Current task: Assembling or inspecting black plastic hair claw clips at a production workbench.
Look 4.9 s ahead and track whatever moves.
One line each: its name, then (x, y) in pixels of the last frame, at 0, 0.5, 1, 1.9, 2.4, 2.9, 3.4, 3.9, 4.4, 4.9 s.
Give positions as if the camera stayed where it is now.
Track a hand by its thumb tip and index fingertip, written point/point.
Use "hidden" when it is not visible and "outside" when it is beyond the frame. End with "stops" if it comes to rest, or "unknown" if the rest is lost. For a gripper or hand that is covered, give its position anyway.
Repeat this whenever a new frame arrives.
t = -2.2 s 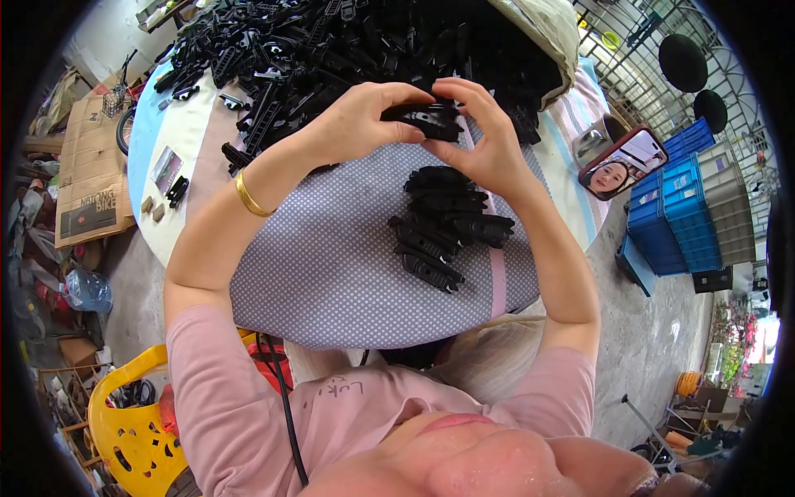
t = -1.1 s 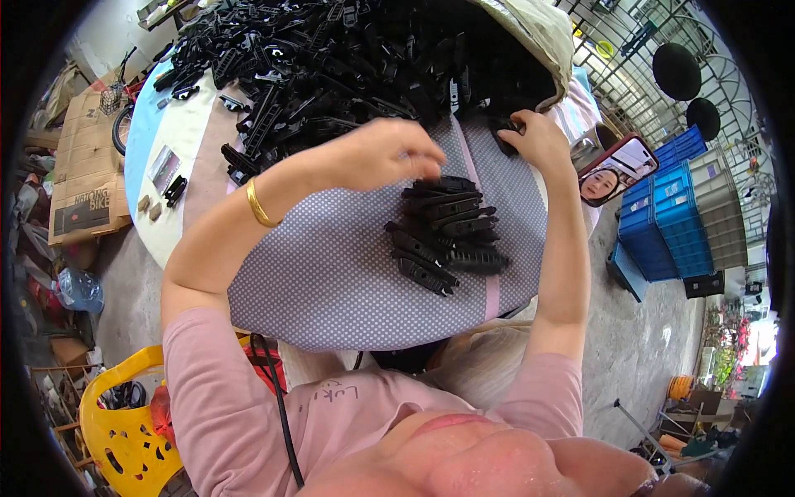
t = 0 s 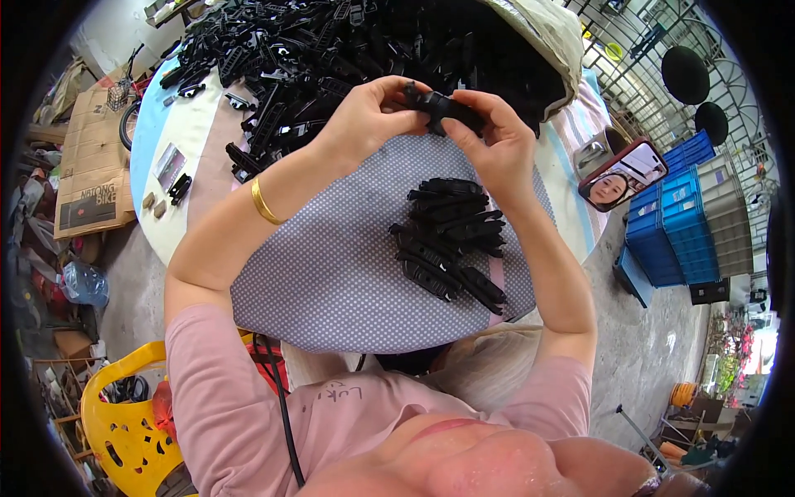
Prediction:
black plastic clip shell: (457, 113) (446, 127) (446, 116) (501, 272) stops
black plastic clip base: (420, 99) (423, 117) (429, 111) hidden hidden hidden hidden hidden hidden hidden
black plastic clip shell: hidden hidden hidden (467, 117) (464, 119) (445, 119) (440, 120) (439, 128) (449, 190) (423, 174)
black plastic clip base: hidden hidden hidden (408, 109) (406, 90) (418, 116) (422, 116) (420, 124) hidden hidden
left hand: (423, 117)/(430, 95) (427, 123)/(431, 99) (426, 124)/(437, 99) (390, 121)/(407, 105) (397, 101)/(409, 79) (412, 107)/(427, 98) (423, 130)/(434, 105) (417, 132)/(437, 109) (429, 194)/(435, 179) (381, 120)/(388, 105)
right hand: (448, 124)/(457, 95) (441, 134)/(444, 98) (444, 142)/(451, 113) (470, 120)/(466, 107) (451, 130)/(444, 101) (441, 131)/(438, 103) (438, 138)/(448, 104) (443, 148)/(447, 113) (486, 118)/(468, 90) (472, 131)/(474, 116)

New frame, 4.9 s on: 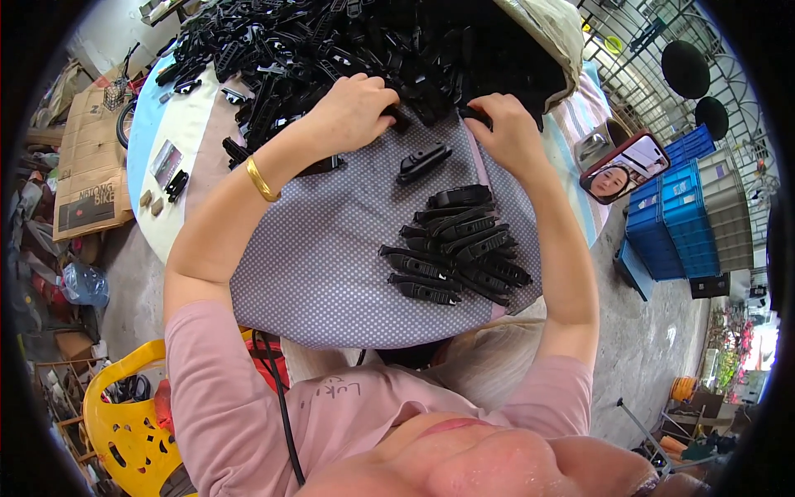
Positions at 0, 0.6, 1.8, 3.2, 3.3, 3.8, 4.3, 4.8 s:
black plastic clip shell: (476, 116) (450, 118) (433, 109) (420, 173) stops
black plastic clip base: (396, 117) (396, 84) (415, 104) hidden hidden hidden hidden hidden
black plastic clip shell: hidden hidden hidden (394, 117) (396, 124) (395, 137) (430, 89) (438, 93)
black plastic clip base: hidden hidden hidden (356, 93) (355, 93) (352, 46) (406, 69) (416, 84)
left hand: (380, 112)/(386, 97) (390, 87)/(393, 72) (421, 118)/(435, 84) (343, 101)/(357, 82) (343, 101)/(355, 82) (355, 57)/(362, 40) (400, 76)/(426, 56) (420, 95)/(427, 72)
right hand: (472, 122)/(474, 107) (444, 120)/(445, 96) (436, 138)/(446, 92) (401, 146)/(401, 120) (406, 152)/(407, 128) (394, 160)/(386, 132) (450, 94)/(436, 80) (434, 107)/(446, 81)

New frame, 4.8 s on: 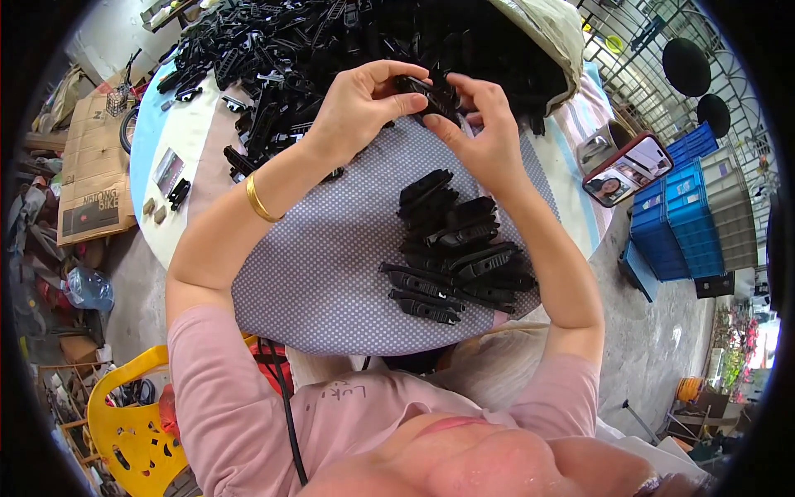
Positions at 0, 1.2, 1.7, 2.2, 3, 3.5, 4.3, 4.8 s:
black plastic clip shell: (439, 99) (450, 175) (450, 175) (450, 175) (450, 175) hidden hidden hidden
black plastic clip shell: hidden (502, 95) (452, 119) (437, 125) (436, 130) (447, 174) (447, 207) (447, 207)
black plastic clip base: hidden (379, 117) (391, 90) (409, 125) (418, 128) hidden hidden hidden
black plastic clip shell: hidden hidden hidden hidden hidden (484, 113) (427, 151) (470, 101)
black plastic clip base: hidden hidden hidden hidden hidden hidden (371, 61) (413, 107)
left hand: (420, 101)/(427, 78) (374, 118)/(382, 93) (394, 77)/(404, 78) (425, 103)/(427, 126) (420, 143)/(429, 118) (438, 183)/(446, 157) (367, 73)/(373, 58) (406, 85)/(422, 101)
right hand: (435, 113)/(446, 86) (497, 109)/(496, 80) (448, 136)/(445, 109) (443, 139)/(437, 94) (436, 149)/(440, 121) (493, 118)/(483, 96) (438, 171)/(426, 139) (461, 121)/(472, 88)

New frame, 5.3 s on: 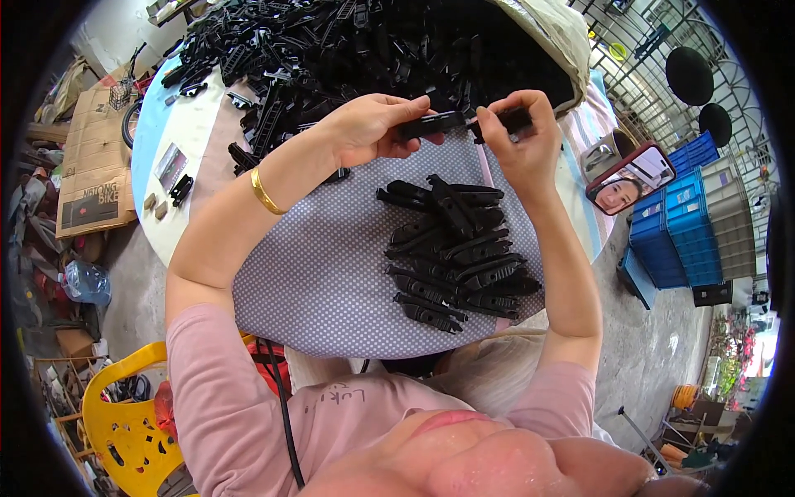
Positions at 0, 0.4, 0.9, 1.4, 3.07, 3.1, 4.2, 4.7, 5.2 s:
black plastic clip shell: (503, 122) (514, 116) (445, 126) (449, 125) (498, 261) (498, 261) hidden hidden hidden
black plastic clip shell: hidden hidden hidden hidden (439, 174) (441, 172) (472, 99) (454, 127) (447, 131)
black plastic clip base: hidden hidden hidden hidden (389, 115) (389, 117) (415, 104) (427, 125) (429, 125)
left hand: (424, 95)/(437, 121) (425, 99)/(435, 127) (421, 96)/(431, 126) (438, 132)/(440, 117) (378, 114)/(388, 97) (377, 117)/(386, 99) (410, 90)/(421, 102) (435, 115)/(426, 117) (429, 140)/(440, 117)
right hand: (478, 114)/(497, 101) (511, 91)/(501, 90) (447, 139)/(445, 107) (446, 142)/(453, 100) (444, 177)/(429, 159) (443, 177)/(428, 160) (478, 110)/(472, 88) (449, 135)/(448, 112) (447, 157)/(452, 117)

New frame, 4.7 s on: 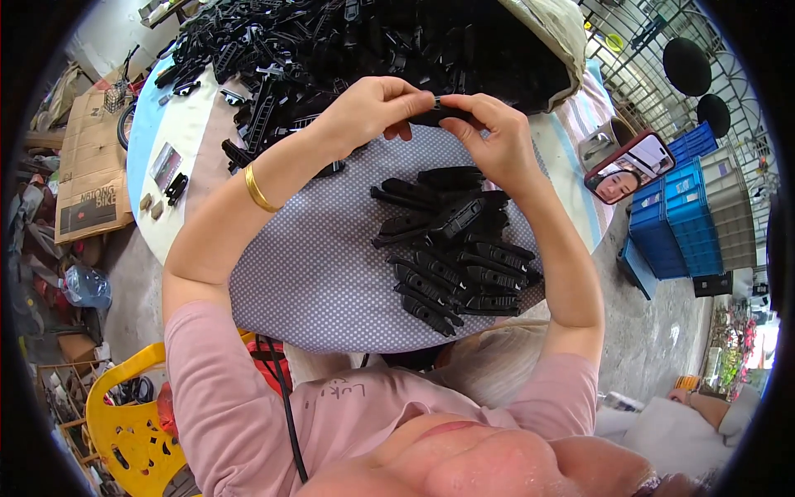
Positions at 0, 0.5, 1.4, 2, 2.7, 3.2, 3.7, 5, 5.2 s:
black plastic clip shell: (450, 117) (442, 121) (467, 177) (467, 177) (467, 177) (467, 177) (467, 177) hidden hidden
black plastic clip shell: hidden hidden (518, 105) (438, 147) (467, 104) (453, 92) (461, 96) (456, 116) (477, 185)
black plastic clip base: hidden hidden hidden hidden (409, 62) (422, 74) (424, 83) (438, 108) (462, 172)
left hand: (430, 105)/(421, 108) (424, 131)/(435, 107) (432, 194)/(452, 135) (368, 131)/(365, 82) (412, 75)/(417, 56) (410, 68)/(426, 61) (423, 89)/(432, 70) (443, 122)/(450, 94) (453, 182)/(467, 157)
right hand: (445, 125)/(443, 102) (443, 148)/(447, 107) (516, 111)/(519, 96) (435, 162)/(432, 140) (454, 112)/(445, 92) (454, 104)/(448, 83) (457, 108)/(452, 81) (487, 91)/(468, 87) (464, 107)/(475, 89)

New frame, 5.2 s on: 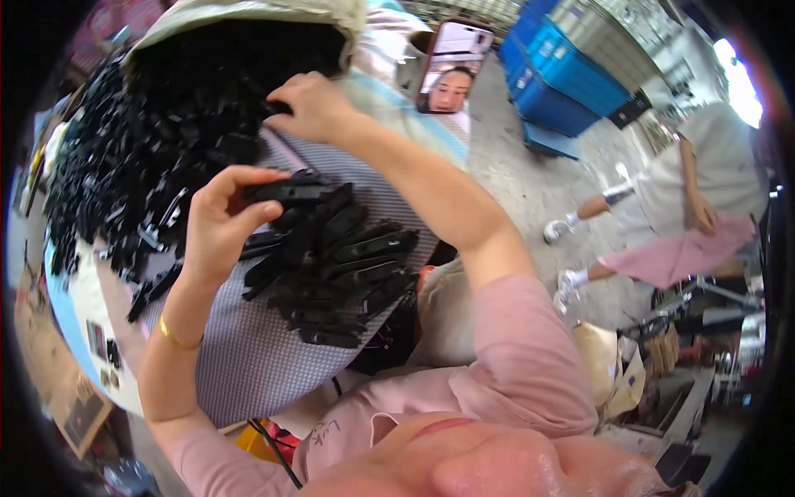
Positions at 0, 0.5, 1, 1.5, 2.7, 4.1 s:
black plastic clip shell: (296, 193) (238, 155) (213, 162) (217, 150) hidden hidden
black plastic clip base: (276, 193) (225, 161) hidden hidden hidden hidden
black plastic clip base: hidden hidden hidden hidden (245, 149) (211, 161)
left hand: (273, 207)/(272, 177) (225, 171)/(223, 144) (207, 168)/(209, 144) (215, 151)/(215, 135) (234, 163)/(235, 147) (199, 159)/(207, 140)
right hand: (268, 126)/(270, 103) (244, 128)/(250, 115) (221, 170)/(220, 151) (227, 147)/(229, 130) (304, 108)/(301, 90) (285, 117)/(288, 109)

